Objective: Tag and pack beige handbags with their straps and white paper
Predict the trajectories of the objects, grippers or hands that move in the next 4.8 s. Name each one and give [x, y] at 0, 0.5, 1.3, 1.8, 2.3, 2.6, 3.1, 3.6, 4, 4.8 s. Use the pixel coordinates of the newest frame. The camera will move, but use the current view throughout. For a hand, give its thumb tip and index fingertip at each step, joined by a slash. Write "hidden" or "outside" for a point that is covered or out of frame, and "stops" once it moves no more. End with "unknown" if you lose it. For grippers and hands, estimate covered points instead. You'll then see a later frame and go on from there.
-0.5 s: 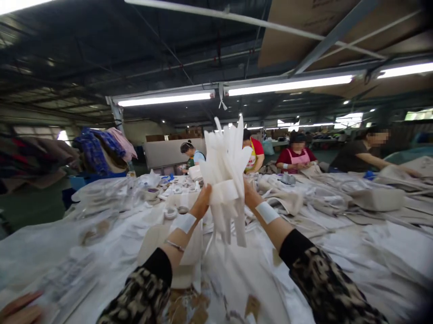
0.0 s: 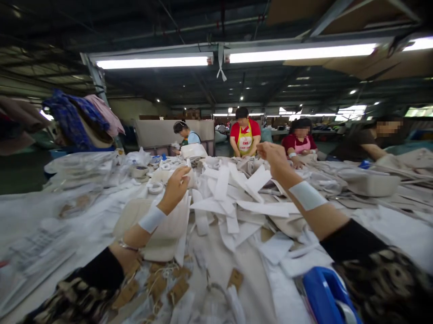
white paper strip: hidden hidden hidden hidden hidden hidden [261, 227] [256, 224] outside outside
left hand: [188, 179]/[192, 171] outside outside/[231, 305] outside outside outside outside outside outside outside
right hand: [264, 144]/[255, 149] outside outside outside outside/[270, 322] outside/[271, 318] [269, 249]/[260, 237] [267, 221]/[266, 219] outside/[300, 320] outside

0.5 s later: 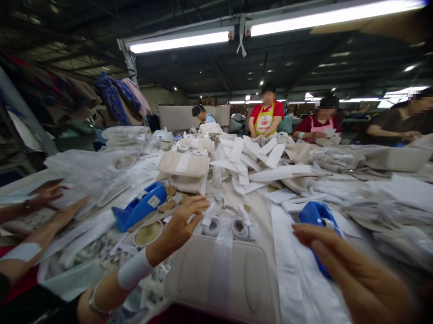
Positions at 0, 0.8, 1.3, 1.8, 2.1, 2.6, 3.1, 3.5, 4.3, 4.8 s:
beige handbag with wrapped handles: [220, 270] [228, 243] [244, 243] [243, 233] [237, 229] [229, 222] [230, 225] [242, 238] [242, 241] [238, 248]
white paper strip: hidden hidden hidden hidden hidden [267, 170] [263, 171] [297, 225] [269, 253] [278, 258]
left hand: [203, 210]/[212, 204] [236, 220]/[239, 205] [265, 227]/[273, 230] [260, 220]/[270, 217] [259, 220]/[259, 227] [256, 228]/[252, 228] [257, 225]/[252, 227] [260, 219]/[254, 226] [262, 221]/[259, 230] [263, 228]/[262, 236]
right hand: [312, 243]/[303, 228] [252, 257]/[264, 241] [258, 260]/[268, 246] [251, 236]/[266, 222] [251, 236]/[267, 218] [271, 183]/[266, 178] [273, 166]/[273, 167] [290, 208]/[287, 208] [259, 238]/[253, 219] [294, 276]/[276, 246]

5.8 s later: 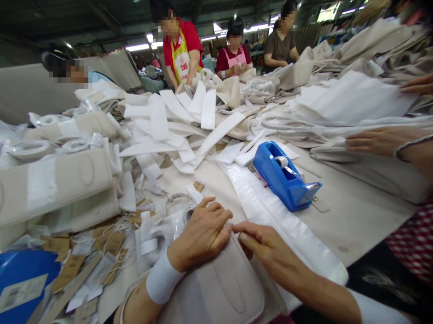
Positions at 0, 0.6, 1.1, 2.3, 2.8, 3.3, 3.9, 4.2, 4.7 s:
beige handbag with wrapped handles: [203, 288] [219, 297] outside [183, 251] [190, 232] [195, 232] [177, 296] [153, 312] [156, 306]
white paper strip: hidden hidden hidden hidden hidden [118, 125] outside outside outside
left hand: [231, 226]/[230, 231] [256, 228]/[246, 230] [142, 196]/[150, 177] unknown
right hand: [237, 238]/[233, 246] [263, 237]/[248, 221] [103, 277]/[61, 300] [133, 291]/[154, 280] [135, 272]/[149, 270] [141, 279]/[154, 274] [132, 288]/[154, 286] [122, 291]/[144, 296] [122, 289]/[143, 296]

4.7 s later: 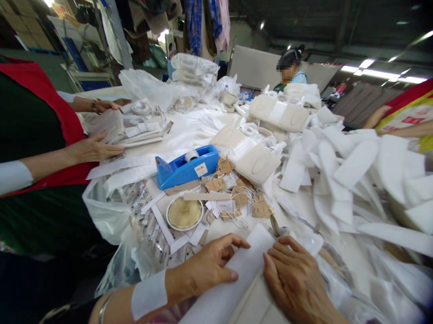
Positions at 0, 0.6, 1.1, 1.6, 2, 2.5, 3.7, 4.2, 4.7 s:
beige handbag with wrapped handles: [277, 308] [280, 305] [270, 319] [263, 314] [265, 311] [267, 316] [263, 316] [271, 308] outside
white paper strip: [233, 279] [234, 279] [231, 279] [235, 272] [246, 262] [247, 254] [248, 260] [259, 254] hidden
left hand: [240, 288]/[248, 252] [239, 295]/[261, 258] [242, 279]/[269, 254] [212, 304]/[236, 321] [233, 292]/[238, 287] [245, 283]/[242, 280] [239, 269]/[249, 244] [265, 267]/[269, 246] [283, 314]/[277, 261]
right hand: [265, 254]/[270, 280] [266, 254]/[266, 276] [258, 255]/[261, 273] [255, 256]/[262, 277] [265, 269]/[260, 278] [258, 264]/[251, 259] [254, 280]/[257, 288] [256, 283]/[265, 292] [258, 264]/[252, 272]

